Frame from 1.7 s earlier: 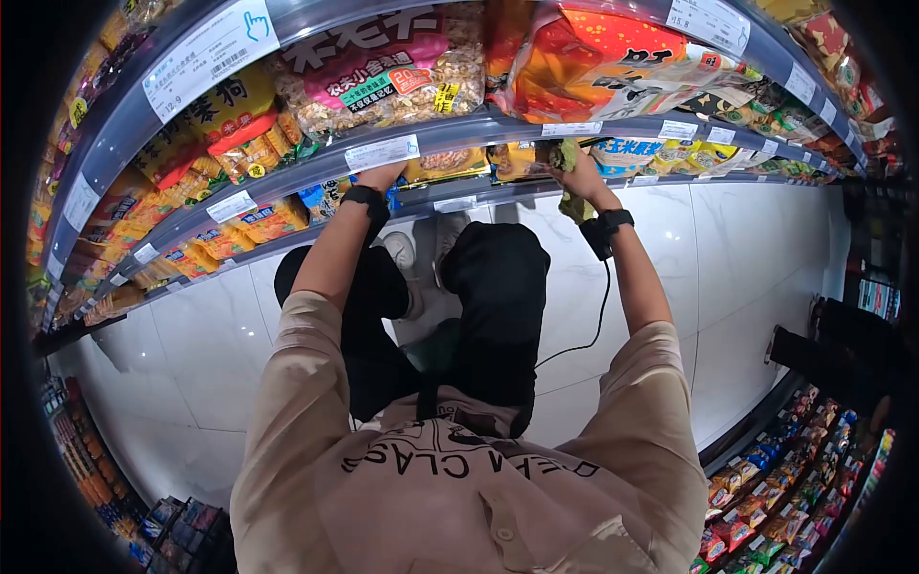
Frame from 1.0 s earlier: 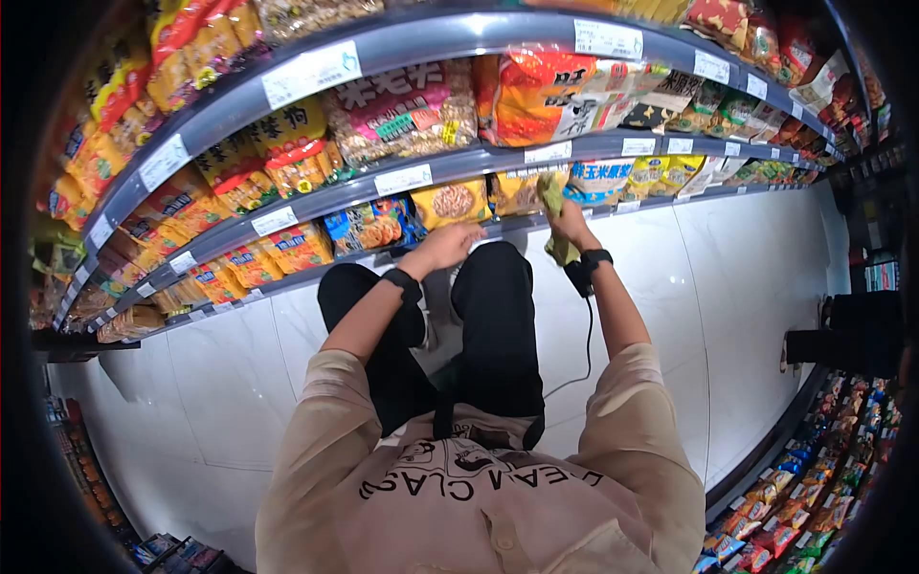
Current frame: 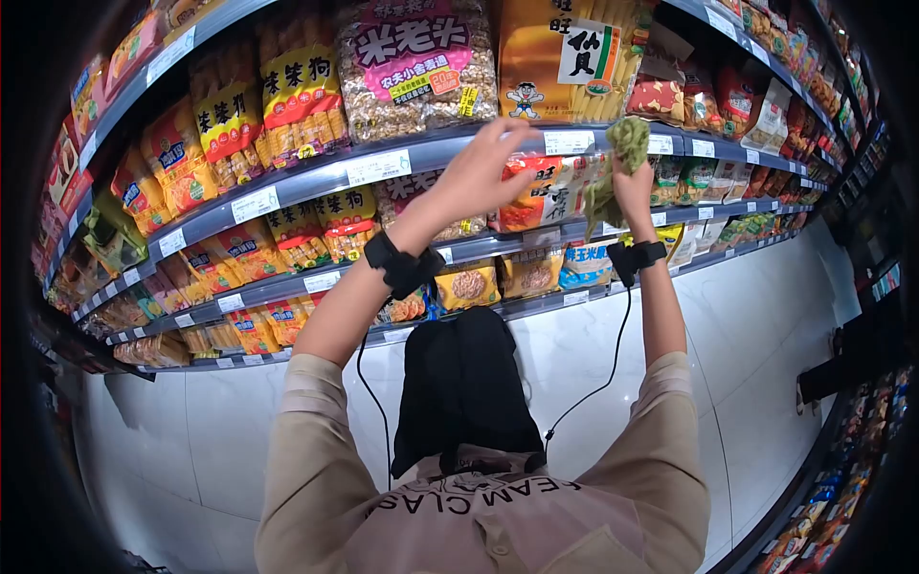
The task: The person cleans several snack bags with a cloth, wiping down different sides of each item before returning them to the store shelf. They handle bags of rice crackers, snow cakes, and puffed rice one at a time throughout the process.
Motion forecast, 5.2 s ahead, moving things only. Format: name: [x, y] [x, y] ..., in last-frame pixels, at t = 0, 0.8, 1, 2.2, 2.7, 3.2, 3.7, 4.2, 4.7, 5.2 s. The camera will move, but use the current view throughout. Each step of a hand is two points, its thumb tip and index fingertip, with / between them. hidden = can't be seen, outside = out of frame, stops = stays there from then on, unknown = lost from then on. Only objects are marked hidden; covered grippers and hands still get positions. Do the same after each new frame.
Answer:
green cleaning cloth: [620, 161] [624, 132] [619, 126] [558, 371] [433, 403] [459, 369] [472, 366] [474, 356] [474, 334] [427, 320]
large orange rice cracker bag: [570, 57] [574, 60] [585, 49] [437, 330] [442, 350] stops
left hand: [531, 173]/[535, 137] [554, 83]/[515, 52] [556, 60]/[513, 23] [401, 375]/[387, 350] [410, 385]/[403, 373] [405, 376]/[403, 365] [404, 379]/[402, 367] stops
right hand: [615, 157]/[619, 149] [610, 95]/[617, 100] [619, 83]/[625, 83] [535, 367]/[567, 348] [439, 420]/[419, 403] [490, 366]/[512, 328] [434, 404]/[444, 357] [469, 392]/[452, 361] [471, 358]/[456, 335] [432, 349]/[414, 331]

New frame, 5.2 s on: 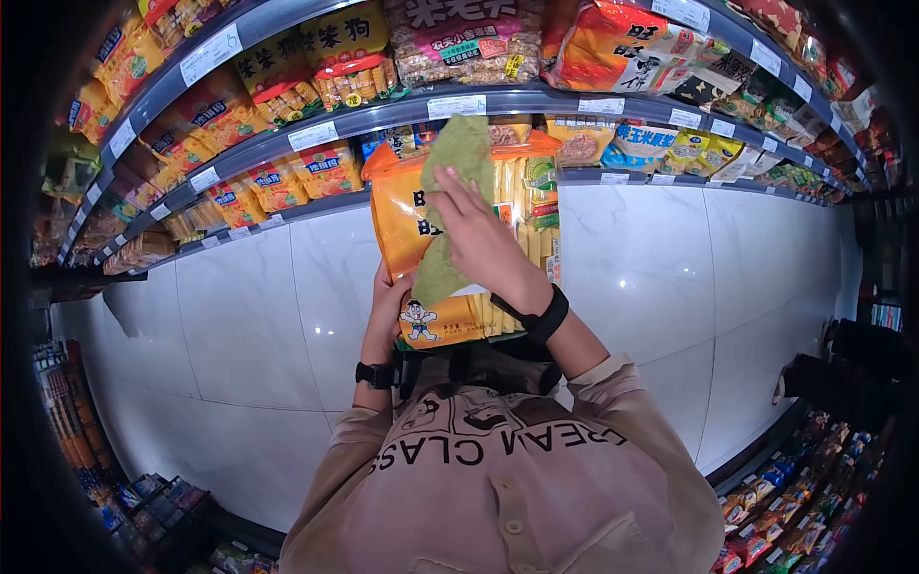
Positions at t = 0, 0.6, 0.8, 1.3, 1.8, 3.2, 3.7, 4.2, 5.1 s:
green cleaning cloth: [452, 194] [404, 227] [522, 200] [417, 227] [538, 257] [588, 267] [508, 296] [540, 173] [587, 199]
large orange rice cracker bag: [467, 237] [474, 239] [467, 240] [478, 242] [472, 241] hidden [485, 216] [518, 227] [515, 231]
left hand: [414, 272]/[408, 248] [426, 268]/[407, 241] [431, 270]/[413, 245] [434, 270]/[415, 245] [422, 270]/[409, 247] unknown
right hand: [456, 235]/[433, 209] [423, 266]/[391, 242] [534, 224]/[514, 179] [427, 276]/[399, 241] [554, 284]/[543, 237] [601, 295]/[589, 242] [565, 369]/[511, 353] [576, 216]/[539, 172] [558, 256]/[577, 178]

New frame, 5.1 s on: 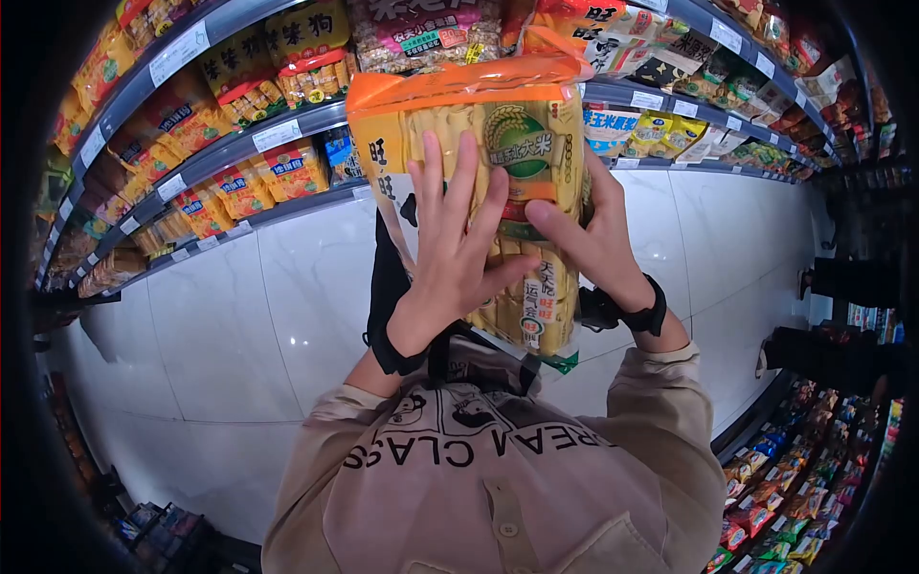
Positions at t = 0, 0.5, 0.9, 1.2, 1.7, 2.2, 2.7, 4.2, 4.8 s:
green cleaning cloth: [551, 170] [577, 184] [589, 177] [588, 181] [605, 215] [673, 169] [716, 138] [709, 19] [649, 72]
large orange rice cracker bag: [481, 201] [482, 214] [473, 216] [455, 209] [453, 164] [607, 37] outside outside outside
left hand: [543, 260]/[507, 165] [511, 258]/[485, 179] [375, 213]/[325, 181] [354, 227]/[349, 204] [308, 190]/[292, 153] [442, 28]/outside outside unknown
right hand: [526, 220]/[540, 146] [530, 193]/[541, 177] [553, 184]/[542, 163] [544, 193]/[562, 158] [601, 127]/[587, 128] [761, 135]/[729, 76] [710, 108]/[730, 89] outside outside

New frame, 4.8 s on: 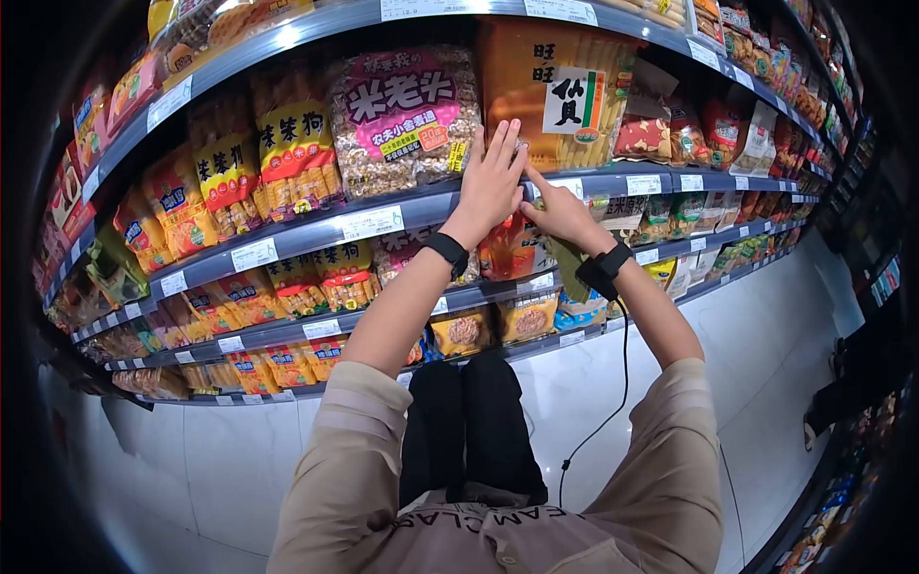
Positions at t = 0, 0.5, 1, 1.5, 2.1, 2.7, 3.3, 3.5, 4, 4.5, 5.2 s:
green cleaning cloth: [569, 261] [460, 279] [462, 311] [460, 303] [454, 296] [535, 257] [537, 320] [520, 328] [465, 329] [486, 356] [483, 349]
large orange rice cracker bag: [554, 98] [560, 140] stops
left hand: [518, 188]/[521, 146] [438, 279]/[444, 256] [351, 281]/[326, 270] [401, 276]/[378, 274] [411, 277]/[381, 266] [515, 269]/[508, 223] [411, 307]/[403, 264] [405, 311]/[400, 267] [386, 342]/[356, 298] [404, 383]/[397, 360] [336, 349]/[324, 340]
right hand: [525, 208]/[527, 159] [455, 289]/[449, 257] [450, 266]/[474, 242] [451, 266]/[477, 247] [451, 261]/[476, 243] [525, 237]/[563, 211] [533, 296]/[557, 264] [513, 291]/[530, 256] [445, 297]/[445, 275] [471, 339]/[477, 331] [477, 339]/[476, 333]

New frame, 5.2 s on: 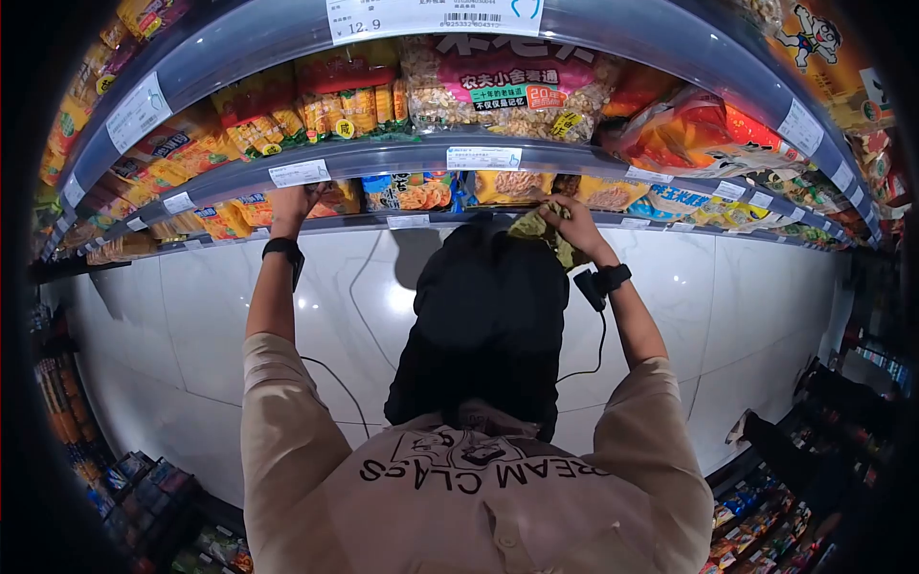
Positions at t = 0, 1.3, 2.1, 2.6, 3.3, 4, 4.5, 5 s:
green cleaning cloth: [546, 230] [597, 336] [605, 379] [415, 428] [544, 334] [442, 378] [456, 357] [451, 412]
yellow sachima snack bag with blue label: [327, 199] [292, 229] [348, 378] [513, 325] [490, 364] [465, 309] [468, 311] [483, 335]
left hand: [324, 186]/[308, 171] [295, 253]/[255, 238] [309, 446]/[268, 389] [461, 368]/[426, 355] [489, 401]/[425, 351] [390, 340]/[400, 309] [396, 336]/[411, 307] [384, 373]/[411, 322]
right hand: [542, 213]/[540, 200] [630, 322]/[629, 312] [624, 414]/[643, 357] [445, 437]/[410, 431] [545, 354]/[555, 345] [470, 403]/[439, 386] [492, 385]/[467, 364] [483, 432]/[459, 438]

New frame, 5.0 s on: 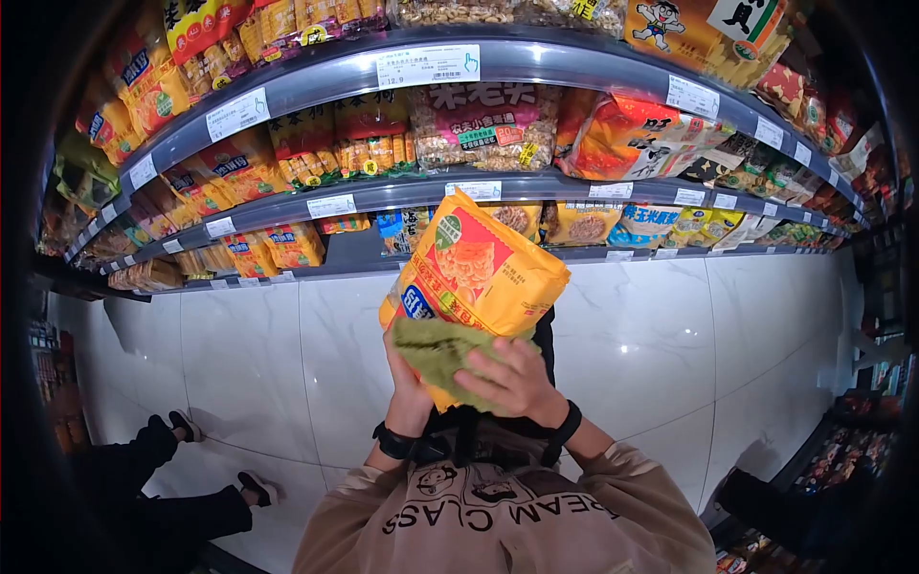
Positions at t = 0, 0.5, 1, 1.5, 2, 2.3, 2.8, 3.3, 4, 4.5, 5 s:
green cleaning cloth: [448, 356] [472, 357] [490, 332] [490, 286] [499, 287] [466, 318] [571, 332] [604, 327] [580, 322] [585, 327] [584, 329]
yellow sachima snack bag with blue label: [471, 287] [456, 304] [453, 312] [432, 314] [443, 332] [445, 337] [302, 294] [330, 249] [345, 237] stops
left hand: [394, 321]/[417, 291] [382, 344]/[415, 309] [383, 335]/[421, 311] [373, 346]/[398, 317] [406, 357]/[406, 329] [402, 359]/[393, 332] [295, 311]/[260, 288] [329, 241]/[303, 226] [342, 245]/[349, 219] [346, 228]/[346, 208] [338, 232]/[333, 218]
right hand: [478, 384]/[454, 374] [483, 381]/[472, 370] [494, 368]/[487, 353] [505, 335]/[486, 304] [509, 339]/[495, 294] [485, 366]/[456, 330] [596, 336]/[594, 307] [629, 324]/[626, 303] [602, 309]/[598, 296] stops

